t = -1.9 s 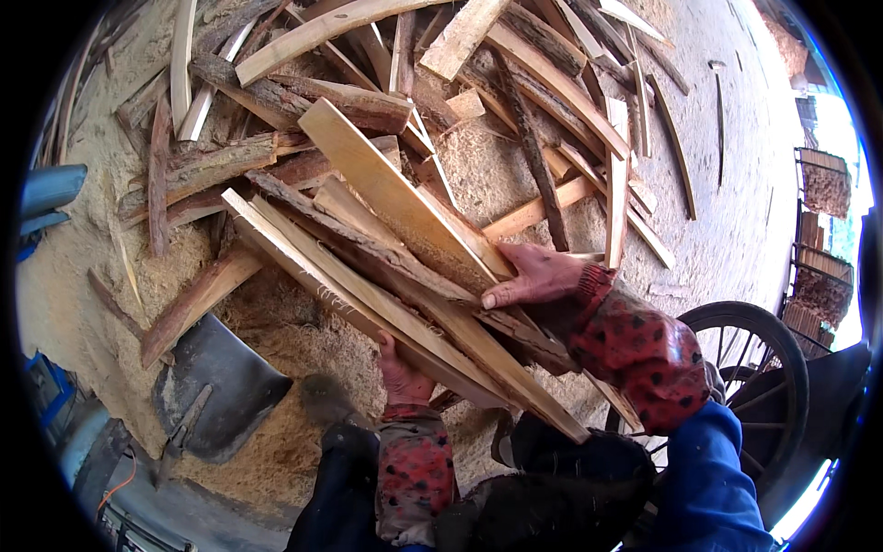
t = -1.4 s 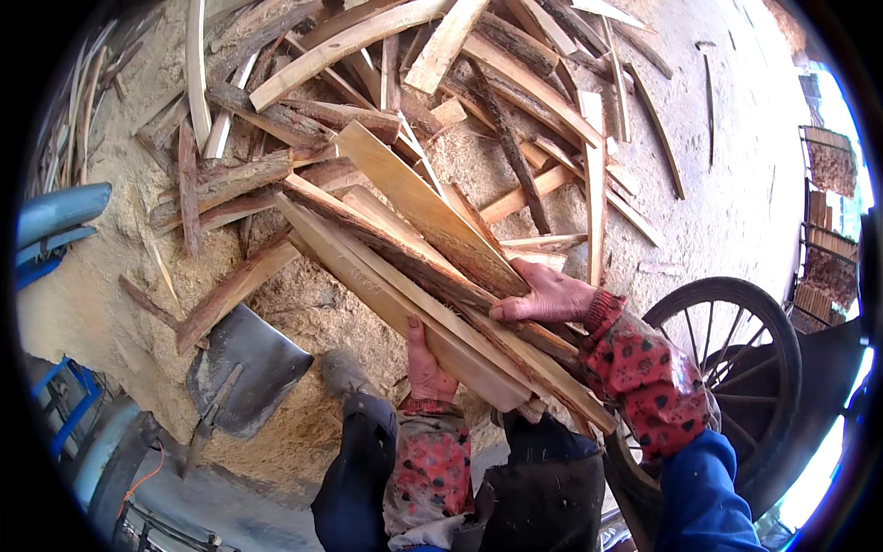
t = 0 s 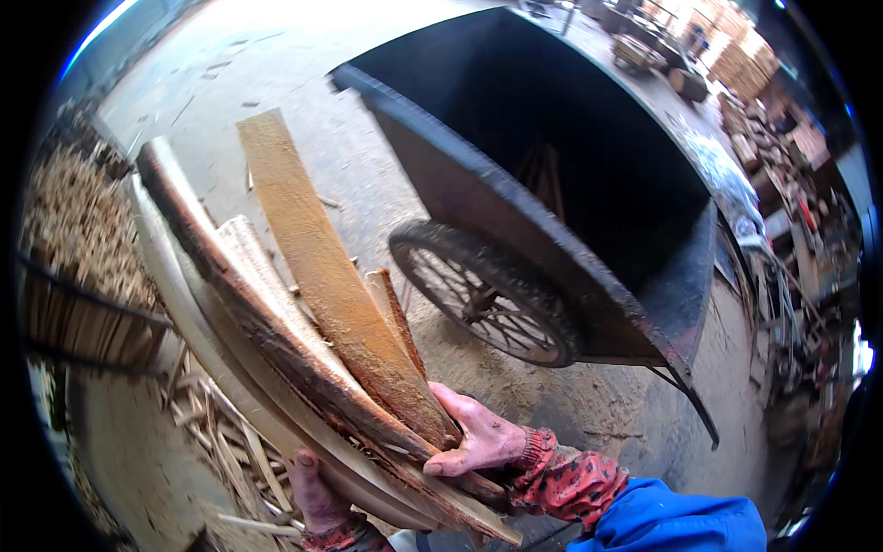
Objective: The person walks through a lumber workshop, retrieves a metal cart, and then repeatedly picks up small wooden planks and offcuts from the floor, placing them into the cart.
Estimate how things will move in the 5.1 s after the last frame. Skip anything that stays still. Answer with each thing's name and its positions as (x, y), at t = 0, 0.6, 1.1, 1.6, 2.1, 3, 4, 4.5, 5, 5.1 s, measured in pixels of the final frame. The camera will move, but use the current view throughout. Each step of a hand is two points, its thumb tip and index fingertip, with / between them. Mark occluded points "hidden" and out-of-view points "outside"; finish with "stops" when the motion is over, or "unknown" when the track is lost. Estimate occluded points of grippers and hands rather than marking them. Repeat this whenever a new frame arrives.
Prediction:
bundle of wooden offcuts: (297, 338) (627, 137) hidden hidden hidden hidden hidden hidden hidden hidden
short bark-covered offcut: hidden hidden hidden (434, 454) (434, 454) (430, 448) (394, 382) (395, 407) (400, 396) (384, 401)
flat tan plank: (365, 442) (365, 442) (365, 442) (365, 442) (365, 442) (345, 402) (341, 412) (351, 419) (329, 428) (321, 428)
long pale tapered plank: (350, 369) (350, 369) (350, 369) (350, 369) (350, 369) (350, 369) (335, 370) (338, 375) (343, 369) (333, 374)
left hand: (293, 450)/(305, 420) (612, 95)/(580, 114) (407, 376)/(401, 369) (402, 505)/(397, 508) (373, 454)/(357, 445) (332, 411)/(331, 422) (327, 417)/(328, 417) (369, 435)/(347, 433) (346, 433)/(339, 436) (331, 426)/(331, 431)
right hand: (425, 469)/(411, 384) (668, 147)/(642, 152) (629, 273)/(627, 255) (439, 459)/(448, 448) (407, 444)/(415, 429) (406, 442)/(409, 433) (381, 399)/(382, 385) (373, 415)/(374, 403) (376, 411)/(377, 394) (362, 416)/(364, 396)

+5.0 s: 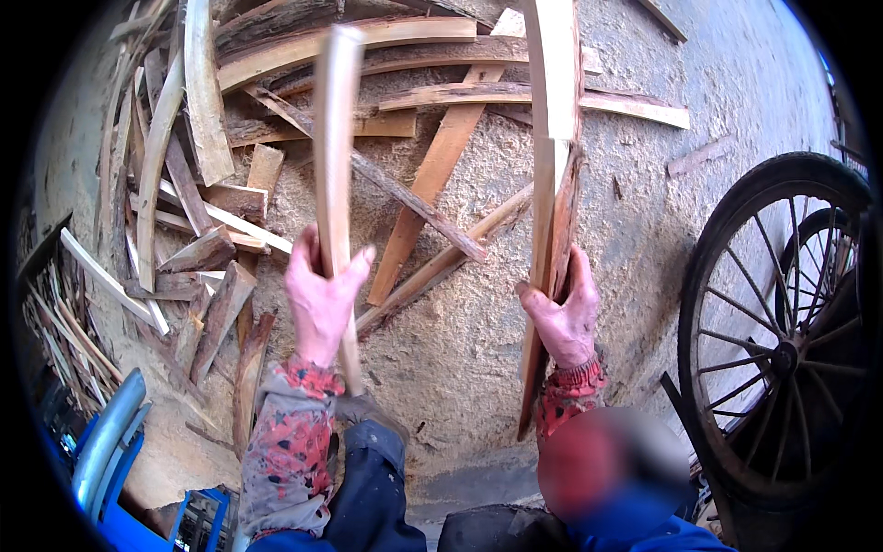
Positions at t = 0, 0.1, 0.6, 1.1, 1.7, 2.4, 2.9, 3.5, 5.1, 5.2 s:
short bark-covered offcut: (555, 269) (511, 242) (425, 190) (444, 262) (470, 507) hidden hidden hidden hidden hidden
flat tan plank: (335, 207) (311, 193) (342, 182) (344, 248) (453, 541) hidden hidden hidden hidden hidden
long pale tapered plank: (555, 97) (506, 75) (385, 76) (389, 95) (469, 456) hidden hidden hidden hidden hidden
flat orange slat: (441, 159) (441, 159) (451, 125) (472, 176) (560, 499) hidden hidden hidden hidden hidden
left hand: (369, 251)/(337, 234) (346, 204)/(325, 205) (380, 206)/(366, 200) (391, 280)/(391, 273) outside/(466, 547) unknown
right hand: (525, 285)/(560, 240) (476, 263)/(519, 208) (420, 214)/(426, 194) (443, 314)/(442, 285) outside unknown

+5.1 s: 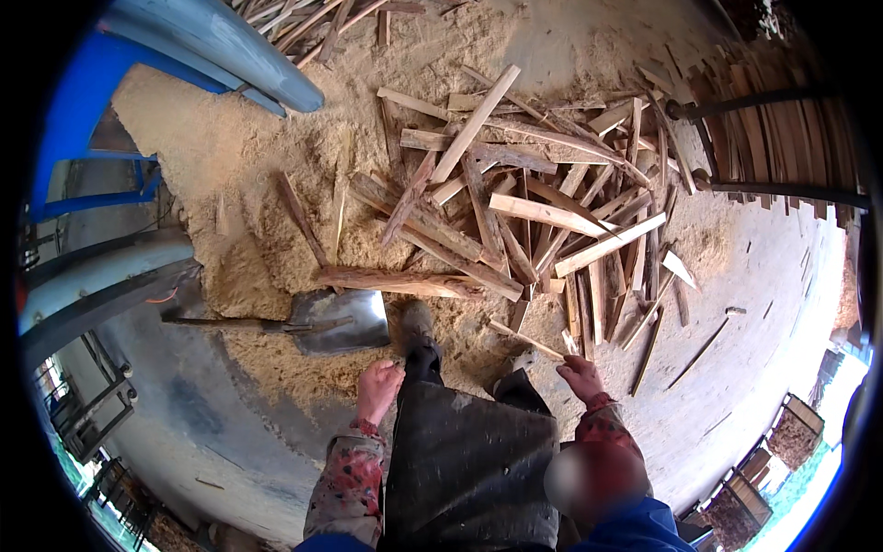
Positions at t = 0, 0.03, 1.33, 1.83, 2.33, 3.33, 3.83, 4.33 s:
short reddish offcut: (408, 200) (408, 200) (408, 200) (426, 174) (397, 186) hidden hidden hidden
wide pale plank: (549, 215) (549, 215) (536, 209) (540, 210) (542, 209) (529, 168) (441, 229) (441, 229)
pair of thin wood strips: (317, 214) (317, 214) (317, 214) (317, 214) (317, 214) (317, 226) (313, 218) (370, 244)
left hand: (399, 368)/(394, 365) (395, 364)/(389, 361) (422, 220)/(411, 200) (414, 196)/(403, 180) (366, 218)/(360, 201) (334, 258)/(316, 242) (334, 252)/(314, 233) (397, 271)/(389, 260)
right hand: (557, 367)/(564, 357) (552, 363)/(560, 353) (544, 221)/(543, 200) (543, 221)/(543, 201) (542, 219)/(543, 199) (530, 182)/(538, 172) (476, 211)/(489, 191) (487, 212)/(503, 199)

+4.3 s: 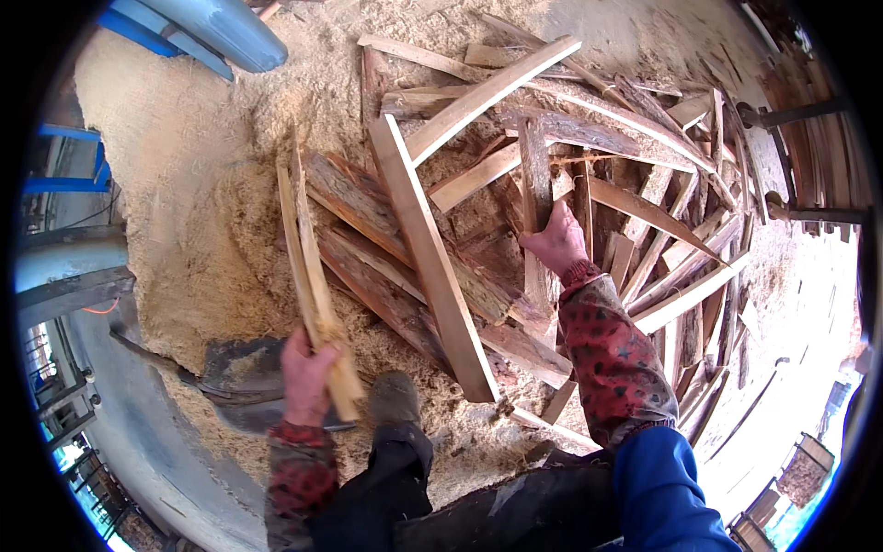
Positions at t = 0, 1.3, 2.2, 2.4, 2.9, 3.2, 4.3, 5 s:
wide pale plank: (432, 262) (418, 267) (423, 312) (470, 333) (706, 494) hidden hidden hidden
pair of thin wood strips: (312, 283) (361, 266) (389, 322) (431, 342) outside hidden hidden hidden
reddish bark slab: (386, 304) (341, 270) (357, 293) (381, 307) outside hidden hidden hidden
left hand: (339, 345)/(330, 319) (389, 328)/(402, 322) (373, 366)/(394, 362) (400, 413)/(420, 400) outside unknown
right hand: (525, 234)/(552, 213) (447, 317)/(458, 292) (431, 400)/(469, 348) (463, 453)/(511, 393) outside unknown

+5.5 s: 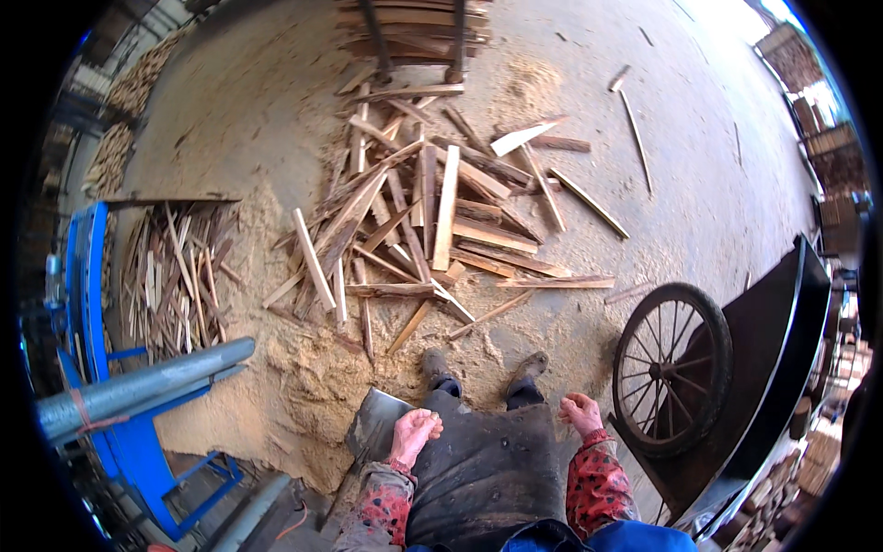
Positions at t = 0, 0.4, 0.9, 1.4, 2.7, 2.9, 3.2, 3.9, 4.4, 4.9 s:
broad light board: (446, 207) (446, 207) (446, 207) (446, 207) (423, 229) (425, 233) (423, 235) (413, 247) (421, 269) (457, 288)
narrow bark-edged plank: (313, 259) (313, 259) (313, 259) (313, 259) (372, 250) (373, 251) (375, 254) (373, 258) (381, 265) (406, 264)
left hand: (434, 416)/(434, 416) (409, 401)/(408, 402) (448, 374)/(446, 373) (372, 337)/(368, 338) (396, 293)/(389, 293) (391, 285)/(395, 290) (390, 288)/(400, 290) (389, 285)/(398, 292) (410, 300)/(418, 309) (432, 324)/(432, 330)
right hand: (563, 400)/(565, 397) (546, 376)/(548, 373) (551, 314)/(554, 313) (475, 292)/(484, 288) (431, 264)/(442, 259) (436, 256)/(447, 256) (434, 258)/(442, 268) (409, 285)/(421, 283) (424, 309)/(439, 296) (447, 350)/(461, 338)

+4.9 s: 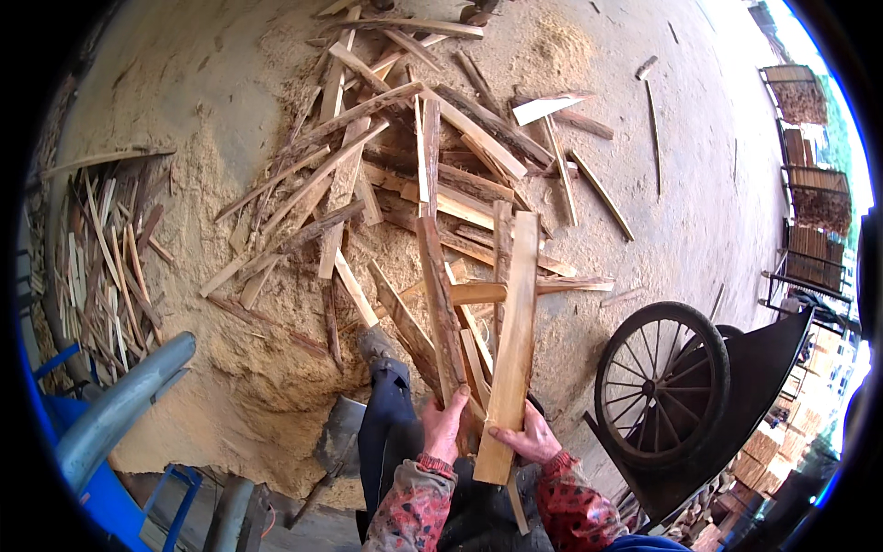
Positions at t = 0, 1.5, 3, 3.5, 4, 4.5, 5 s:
broad light board: (510, 348) (797, 433) hidden hidden hidden hidden hidden
narrow bark-edged plank: (441, 317) (821, 429) hidden hidden hidden hidden hidden
pair of pale and bark-covered slats: hidden hidden (419, 153) (419, 153) (427, 167) (428, 167) (466, 218)
slim pinkish offcut: (566, 284) (566, 284) (566, 284) (566, 284) (554, 283) (520, 228) (516, 233)
left hand: (464, 388)/(453, 384) (818, 402)/(807, 402) (460, 297)/(447, 297) (436, 180)/(412, 176) (427, 210)/(418, 205) (447, 211)/(423, 208) (504, 262)/(486, 262)
right hand: (492, 430)/(501, 403) (782, 447)/(775, 440) (576, 343)/(575, 340) (555, 274)/(561, 263) (548, 284)/(547, 270) (524, 239)/(527, 214) (526, 243)/(527, 221)

